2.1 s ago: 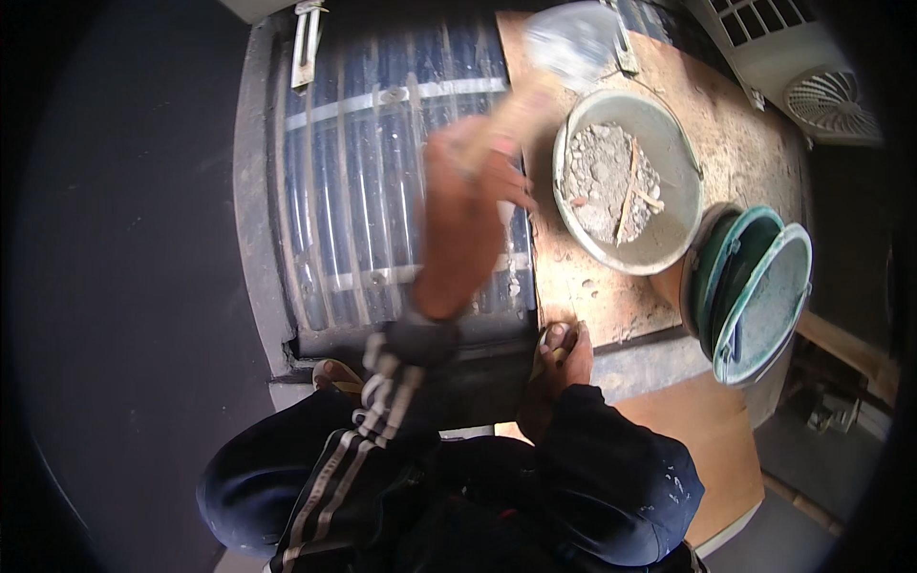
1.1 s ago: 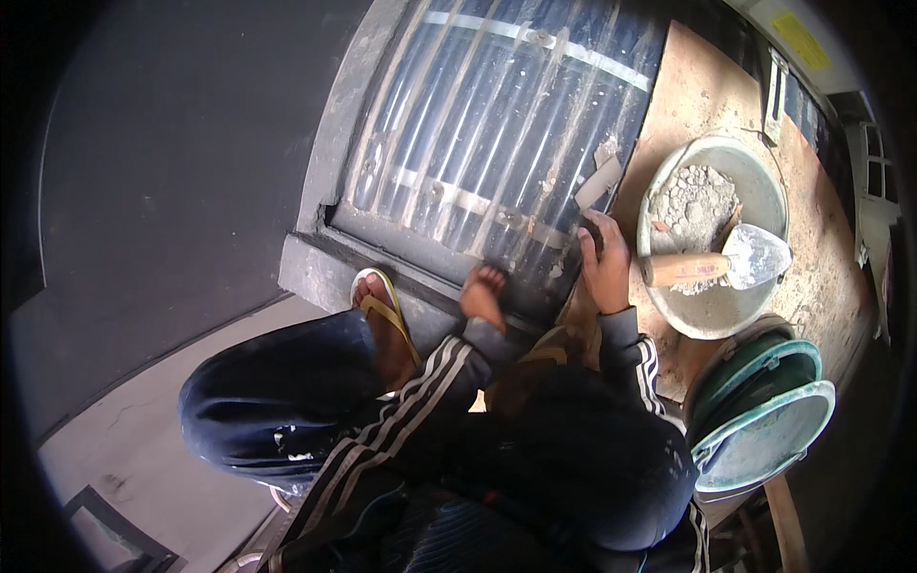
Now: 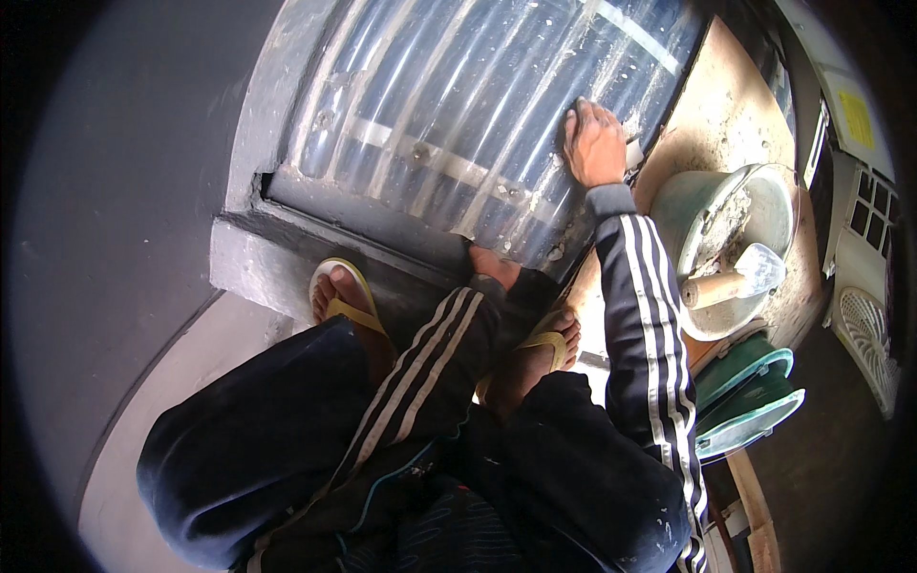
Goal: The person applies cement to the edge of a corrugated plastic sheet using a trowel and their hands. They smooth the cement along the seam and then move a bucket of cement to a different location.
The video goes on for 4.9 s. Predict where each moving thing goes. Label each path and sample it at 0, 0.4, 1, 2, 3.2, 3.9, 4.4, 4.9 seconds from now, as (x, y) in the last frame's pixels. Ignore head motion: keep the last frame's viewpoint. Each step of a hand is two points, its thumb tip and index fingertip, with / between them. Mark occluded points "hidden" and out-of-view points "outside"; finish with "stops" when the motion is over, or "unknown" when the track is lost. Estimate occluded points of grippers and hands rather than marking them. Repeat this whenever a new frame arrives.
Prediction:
flat grey-beige rectangular strip: (633, 153) (633, 153) (633, 153) (633, 153) (633, 153) (633, 153) (602, 220) (561, 252)
left hand: (486, 227)/(501, 211) (494, 225)/(508, 213) (484, 222)/(504, 208) (492, 229)/(491, 215) (495, 237)/(494, 221) (484, 232)/(490, 217) (488, 233)/(498, 222) (505, 235)/(520, 229)
right hand: (577, 116)/(584, 104) (573, 138)/(578, 123) (530, 210)/(536, 186) (599, 99)/(607, 87) (571, 195)/(597, 181) (490, 272)/(497, 246) (545, 219)/(561, 191) (578, 206)/(591, 188)

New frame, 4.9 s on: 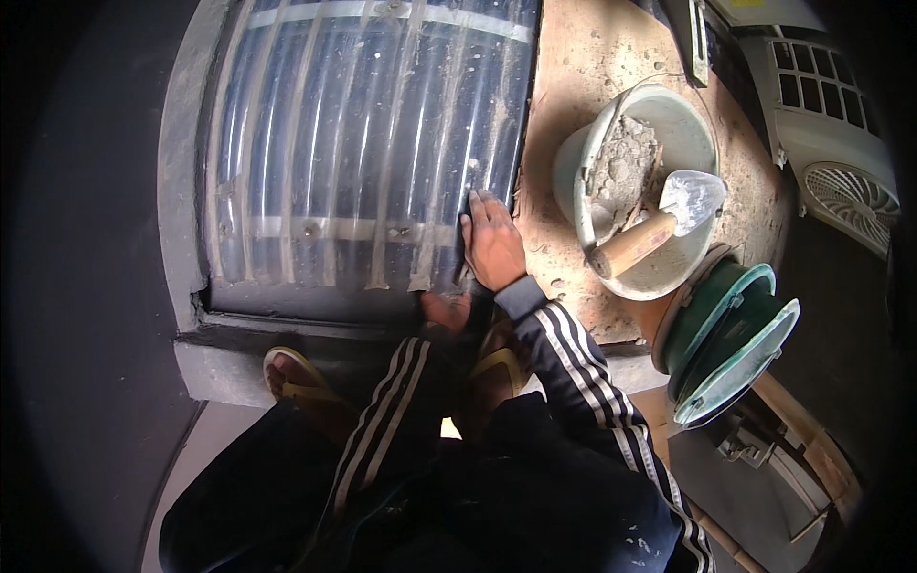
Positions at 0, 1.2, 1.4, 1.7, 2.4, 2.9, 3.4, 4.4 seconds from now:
flat grey-beige rectangular strip: (467, 269) (446, 280) (446, 283) (442, 287) (427, 294) (434, 292) (430, 296) (435, 287)
handful of dry cement chips: hidden (465, 302) (469, 301) (465, 304) hidden hidden hidden (452, 329)
left hand: (423, 271)/(437, 258) (442, 281)/(451, 273) (468, 290)/(462, 278) (456, 285)/(456, 281) (438, 275)/(449, 261) (434, 276)/(452, 263) (444, 305)/(465, 296) (459, 316)/(452, 300)
right hand: (466, 218)/(473, 194) (469, 120)/(499, 90) (464, 101)/(496, 81) (454, 167)/(475, 146) (449, 290)/(457, 263) (464, 272)/(472, 244) (466, 308)/(462, 294) (475, 314)/(472, 301)

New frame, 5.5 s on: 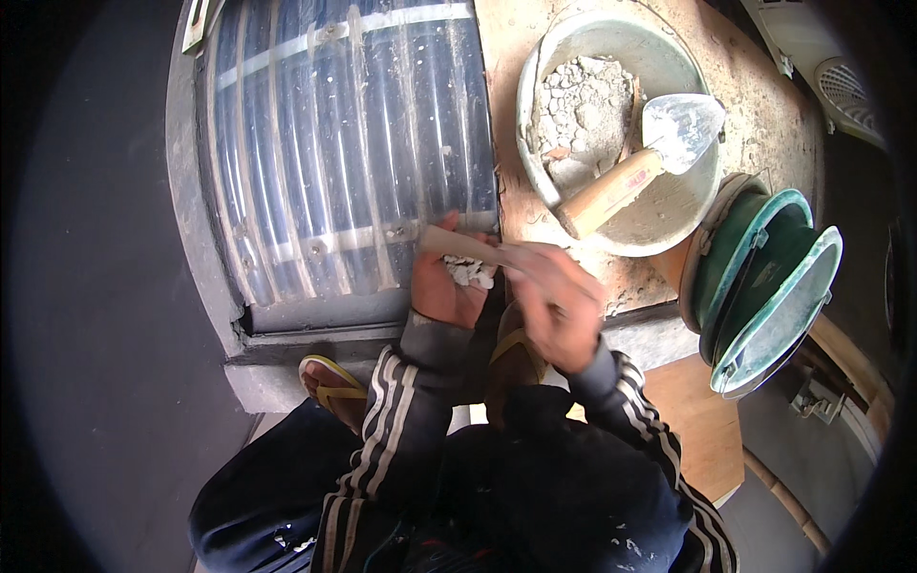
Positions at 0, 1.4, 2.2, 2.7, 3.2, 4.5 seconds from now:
flat grey-beige rectangular strip: (463, 245) (616, 96) stops
left hand: (437, 230)/(453, 213) (347, 364)/(346, 338) (358, 362)/(355, 343) (362, 366)/(358, 347) (361, 367)/(358, 347) (309, 325)/(299, 320)
right hand: (524, 266)/(519, 252) (492, 297)/(496, 285) (482, 292)/(484, 285) (478, 293)/(479, 283) (464, 290)/(475, 289) (423, 309)/(448, 284)

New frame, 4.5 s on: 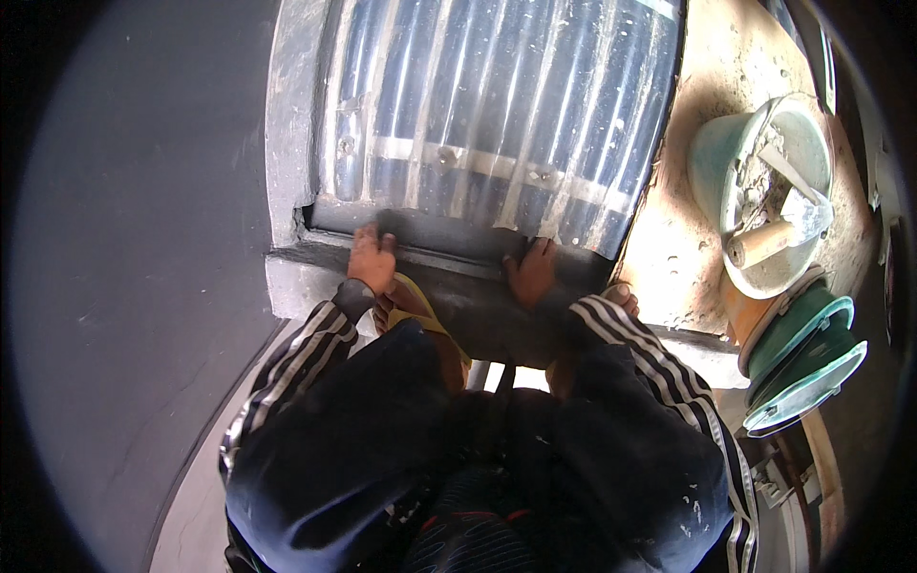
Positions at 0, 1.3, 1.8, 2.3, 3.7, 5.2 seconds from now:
left hand: (391, 236)/(376, 226) (366, 203)/(344, 190) (435, 216)/(412, 203) (415, 218)/(404, 209) (500, 236)/(487, 236) (502, 243)/(468, 222)
right hand: (509, 257)/(539, 242) (566, 285)/(569, 264) (575, 283)/(579, 264) (576, 277)/(578, 258) (565, 238)/(583, 244) (496, 239)/(510, 247)

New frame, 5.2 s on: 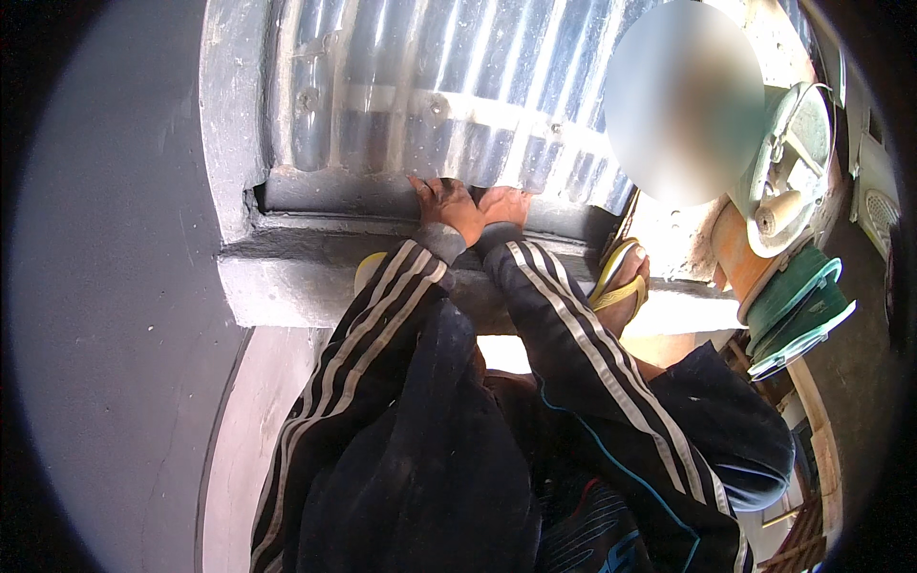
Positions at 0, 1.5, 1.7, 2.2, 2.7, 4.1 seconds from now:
left hand: (491, 202)/(446, 181) (488, 218)/(481, 188) (487, 215)/(478, 187) (485, 216)/(468, 196) (489, 203)/(471, 198) (412, 182)/(379, 163)
right hand: (477, 197)/(492, 204) (742, 233)/(750, 211) (806, 190)/(835, 168) (541, 251)/(567, 228) (507, 204)/(542, 197) (526, 199)/(561, 204)

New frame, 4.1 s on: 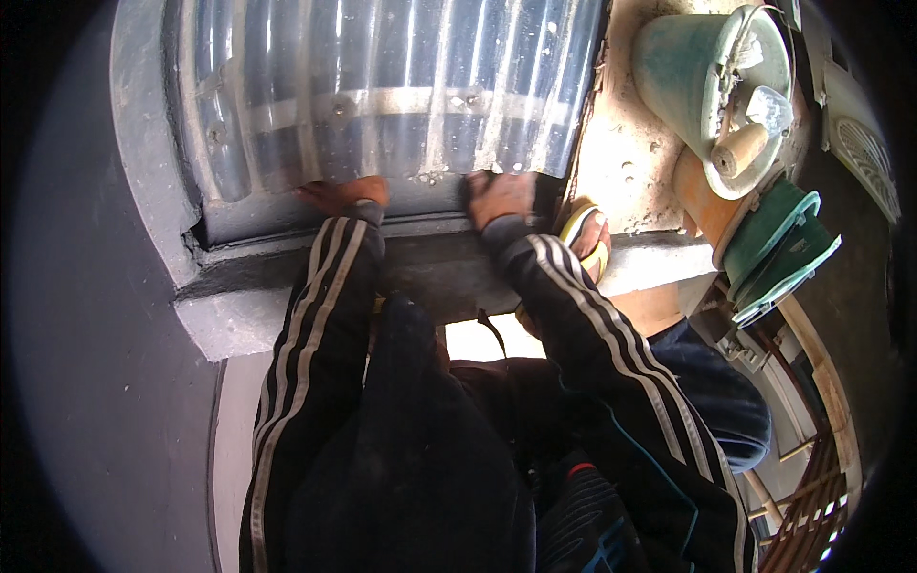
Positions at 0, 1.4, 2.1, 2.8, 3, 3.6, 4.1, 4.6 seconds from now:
left hand: (359, 179)/(324, 165) (420, 187)/(411, 184) (442, 185)/(424, 175) (372, 214)/(365, 185) (373, 211)/(364, 181) (377, 210)/(367, 179) (376, 209)/(366, 179) (383, 214)/(356, 190)
right hand: (472, 178)/(511, 177) (430, 200)/(415, 179) (429, 204)/(430, 179) (426, 195)/(430, 202) (431, 197)/(433, 203) (605, 173)/(579, 163) (625, 175)/(619, 146) (426, 191)/(467, 175)

